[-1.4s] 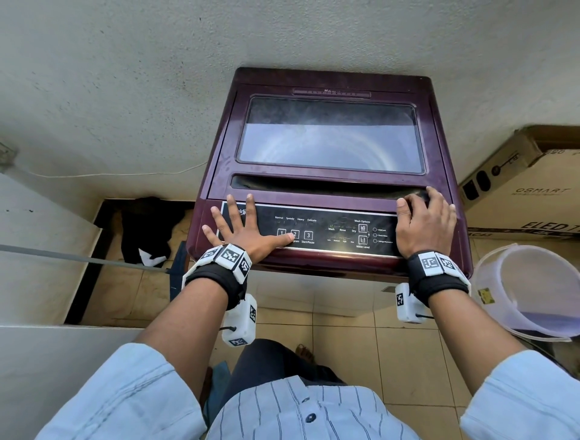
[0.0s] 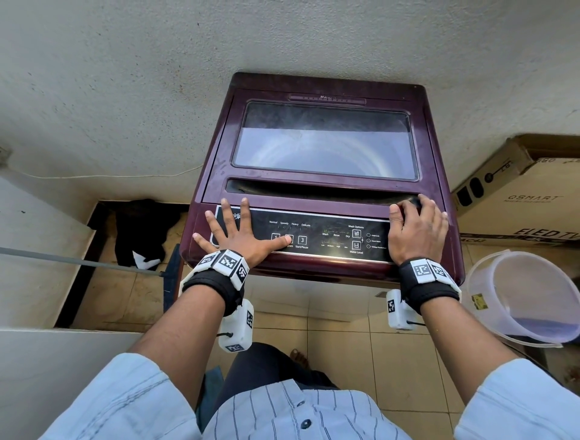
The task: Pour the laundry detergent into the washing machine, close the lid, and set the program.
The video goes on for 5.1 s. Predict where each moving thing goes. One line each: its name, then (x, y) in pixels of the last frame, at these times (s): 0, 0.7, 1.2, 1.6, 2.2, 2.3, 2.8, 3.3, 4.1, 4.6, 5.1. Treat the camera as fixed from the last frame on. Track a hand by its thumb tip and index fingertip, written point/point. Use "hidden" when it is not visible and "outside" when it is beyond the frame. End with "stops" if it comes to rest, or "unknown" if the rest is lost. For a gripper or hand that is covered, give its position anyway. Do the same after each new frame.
left hand: (294, 238)/(246, 199) (294, 238)/(246, 198) (303, 270)/(302, 247) (303, 264)/(295, 246) (294, 263)/(286, 215) (291, 265)/(281, 215) (291, 270)/(274, 205) (292, 270)/(273, 204) (292, 269)/(272, 205) (294, 269)/(272, 206) (296, 265)/(276, 206)
right hand: (397, 206)/(401, 207) (397, 207)/(402, 208) (395, 206)/(399, 209) (396, 206)/(401, 209) (394, 207)/(400, 209) (395, 207)/(401, 209) (390, 224)/(401, 208) (388, 227)/(400, 211) (390, 226)/(401, 210) (382, 239)/(399, 224) (348, 265)/(375, 252)

